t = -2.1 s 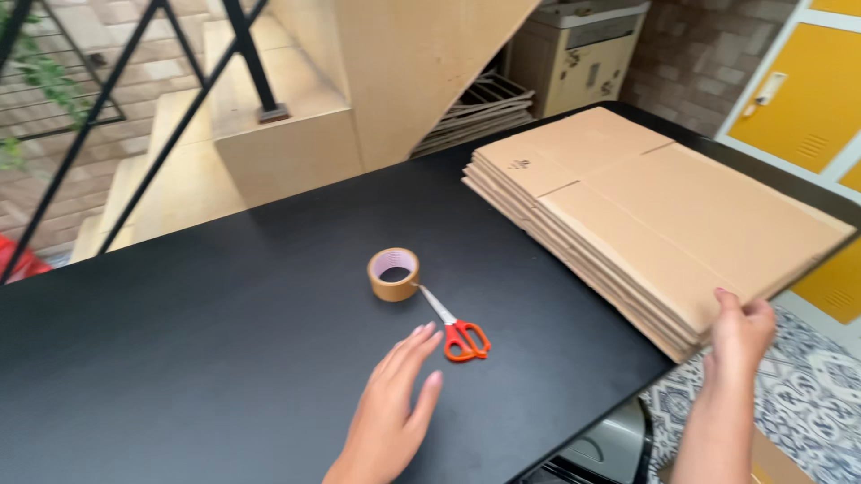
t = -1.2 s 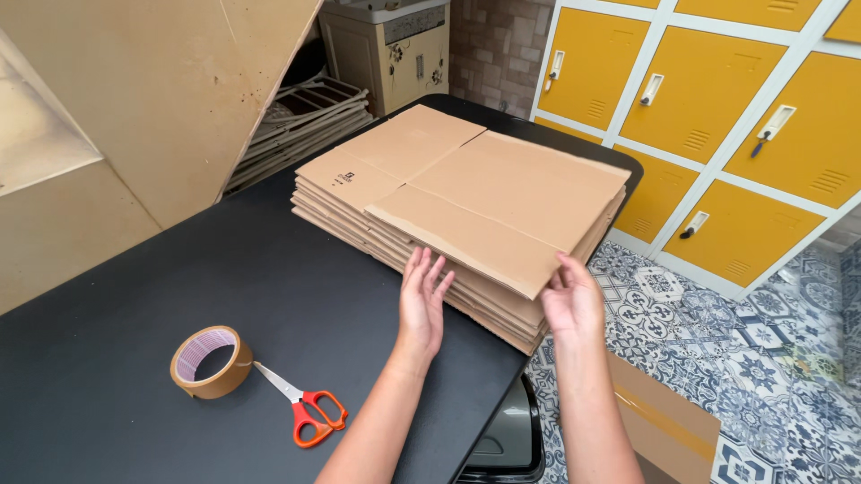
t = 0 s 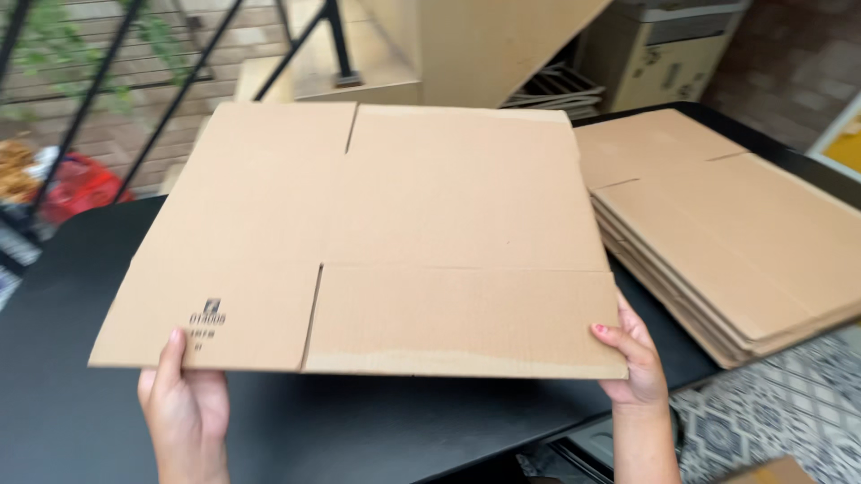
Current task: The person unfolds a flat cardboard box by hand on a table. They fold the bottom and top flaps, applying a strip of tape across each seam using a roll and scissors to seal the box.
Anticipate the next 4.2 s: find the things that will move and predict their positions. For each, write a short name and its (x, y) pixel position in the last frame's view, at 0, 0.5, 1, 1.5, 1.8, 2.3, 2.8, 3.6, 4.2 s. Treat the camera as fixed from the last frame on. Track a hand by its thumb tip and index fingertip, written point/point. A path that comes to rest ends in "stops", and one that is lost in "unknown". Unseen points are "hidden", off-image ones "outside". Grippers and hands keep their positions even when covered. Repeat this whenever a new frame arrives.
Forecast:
brown cardboard box: (377, 242) (261, 365) (285, 343) (263, 379) (245, 398) (316, 354) (326, 347) (323, 355) (329, 324)
left hand: (182, 332)/(167, 303) outside outside/(110, 468) outside outside outside outside outside outside/(90, 480)
right hand: (598, 328)/(595, 276) (460, 379)/(456, 327) (481, 373)/(484, 334) (480, 390)/(481, 340) (471, 395)/(472, 345) (516, 368)/(518, 342) (522, 362)/(518, 344) (502, 405)/(519, 348) (497, 375)/(499, 335)

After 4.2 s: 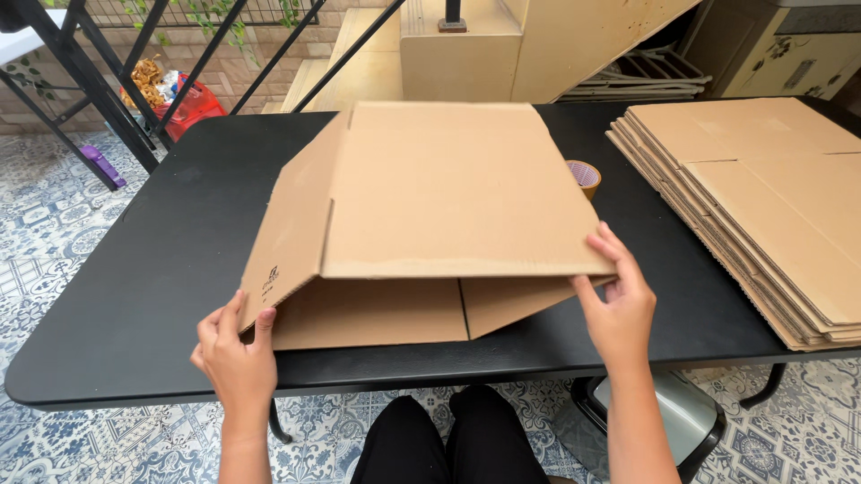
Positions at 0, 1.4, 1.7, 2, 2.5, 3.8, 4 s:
brown cardboard box: (424, 222) (412, 213) (426, 212) (433, 212) (448, 208) (450, 198) (446, 200)
left hand: (274, 310)/(239, 293) (309, 313)/(318, 327) (315, 314)/(321, 304) (333, 312)/(293, 268) (404, 289)/(364, 246) (423, 302)/(390, 243) (428, 365)/(388, 259)
right hand: (572, 276)/(582, 240) (563, 225)/(536, 209) (609, 175)/(582, 158) (617, 147)/(579, 138) (611, 126)/(592, 136) (518, 221)/(514, 200) (537, 239)/(532, 220)

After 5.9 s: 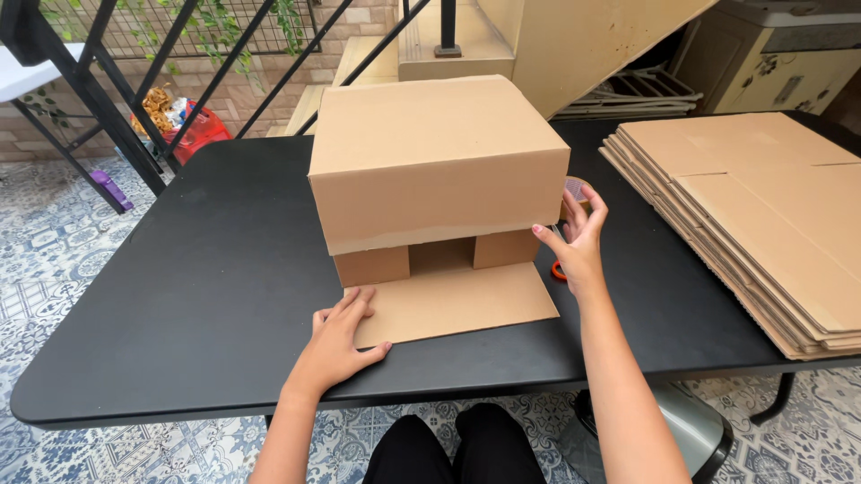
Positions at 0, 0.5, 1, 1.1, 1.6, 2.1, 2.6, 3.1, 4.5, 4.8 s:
brown cardboard box: (437, 202) (410, 192) (422, 206) (421, 208) (426, 208) (422, 205) (420, 203) (419, 200) (410, 199) (406, 196)
left hand: (390, 348)/(371, 325) (335, 275)/(283, 251) (321, 258)/(312, 248) (320, 262)/(312, 251) (325, 269)/(313, 240) (286, 244)/(310, 249) (280, 246)/(312, 253) (280, 248)/(314, 257) (296, 286)/(238, 242) (310, 282)/(324, 242)
right hand: (529, 227)/(578, 193) (506, 219)/(528, 194) (518, 235)/(542, 224) (520, 235)/(544, 229) (522, 236)/(547, 230) (519, 235)/(545, 230) (518, 236)/(543, 223) (520, 238)/(536, 216) (573, 192)/(521, 205) (510, 236)/(525, 204)

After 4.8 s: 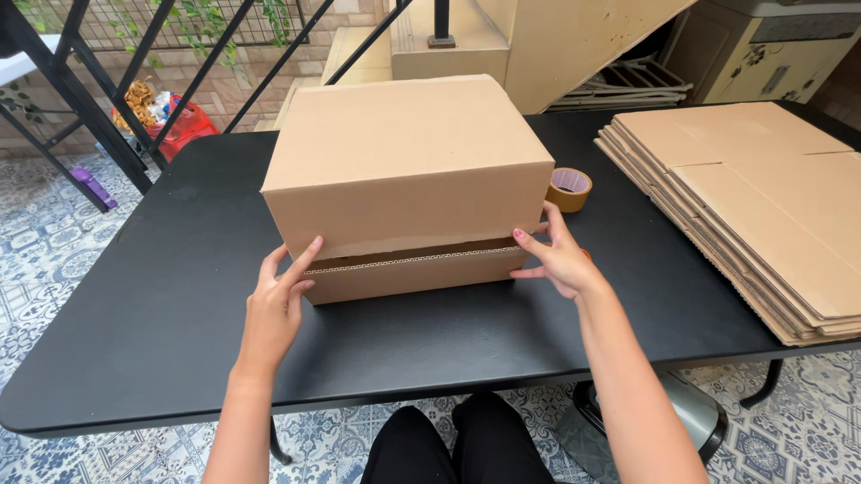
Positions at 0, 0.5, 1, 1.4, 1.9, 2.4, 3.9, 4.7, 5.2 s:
brown cardboard box: (408, 191) (404, 170) (416, 200) (429, 207) (429, 207) (428, 209) (416, 236) (420, 224) (417, 239)
left hand: (309, 281)/(323, 239) (297, 298)/(266, 267) (302, 329)/(276, 293) (278, 285)/(262, 248) (375, 223)/(347, 165) (348, 200)/(322, 191) (307, 218)/(253, 172) (437, 275)/(420, 229) (434, 276)/(415, 228)
right hand: (513, 230)/(526, 198) (523, 259)/(536, 242) (540, 283)/(545, 259) (595, 248)/(585, 226) (548, 196)/(572, 148) (599, 167)/(594, 128) (544, 222)/(561, 184) (506, 108)/(509, 50) (482, 214)/(466, 185)

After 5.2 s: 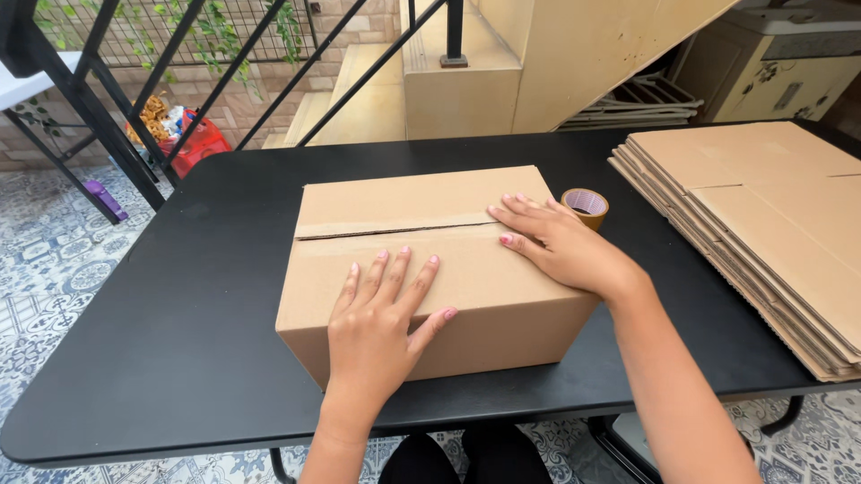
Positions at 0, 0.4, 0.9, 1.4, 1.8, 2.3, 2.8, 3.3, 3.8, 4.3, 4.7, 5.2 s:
brown cardboard box: (433, 269) (437, 266) (433, 258) (448, 259) (451, 262) (435, 264) stops
roll of brown packing tape: (584, 208) (584, 208) (584, 208) (584, 208) (584, 205) (475, 149) (423, 188) (416, 190) (422, 187) (420, 197) (424, 197) (428, 193)
left hand: (453, 311)/(433, 260) (393, 265)/(369, 211) (363, 261)/(362, 219) (371, 252)/(371, 213) (371, 255)/(369, 216) (369, 253)/(403, 196) (415, 215)/(363, 180) (407, 224)/(365, 171) (403, 211)/(379, 190) (405, 219)/(387, 195) (402, 226)/(390, 197) (405, 224)/(393, 199)
right hand: (502, 244)/(484, 213) (507, 237)/(487, 211) (511, 237)/(492, 209) (589, 231)/(595, 203) (597, 225)/(590, 218) (454, 195)/(470, 191) (430, 243)/(426, 240) (450, 227)/(432, 153) (452, 236)/(448, 173) (452, 236)/(443, 188) (455, 234)/(444, 190) (457, 229)/(452, 196)

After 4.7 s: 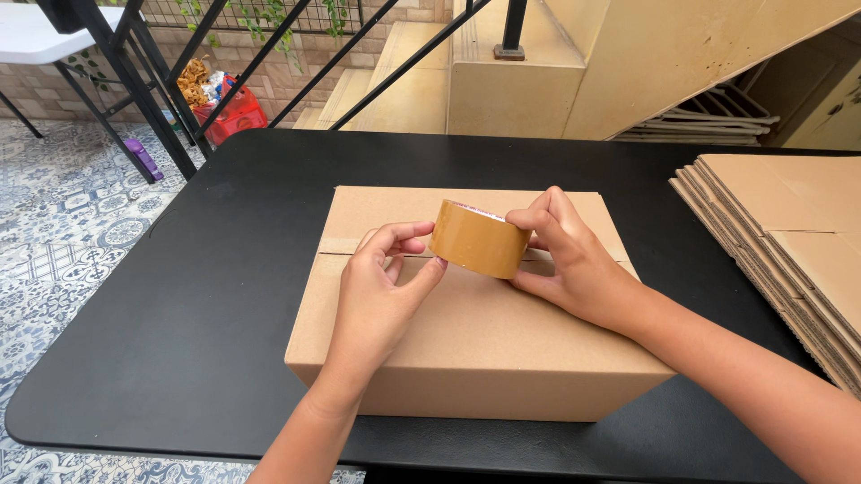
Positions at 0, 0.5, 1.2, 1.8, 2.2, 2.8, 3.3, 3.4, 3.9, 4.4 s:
roll of brown packing tape: (479, 239) (486, 237) (491, 260) (500, 252) (501, 256) (500, 255) (498, 261) (498, 262) (496, 261) (492, 254)
left hand: (446, 263)/(435, 225) (450, 264)/(439, 230) (483, 277)/(465, 235) (479, 268)/(463, 236) unknown
right hand: (504, 273)/(499, 222) (507, 268)/(507, 231) (519, 306)/(508, 289) (518, 301)/(509, 283) (517, 302)/(508, 286) (516, 301)/(509, 286) (513, 304)/(508, 290) (512, 307)/(508, 289) (505, 302)/(502, 287) (500, 271)/(505, 275)

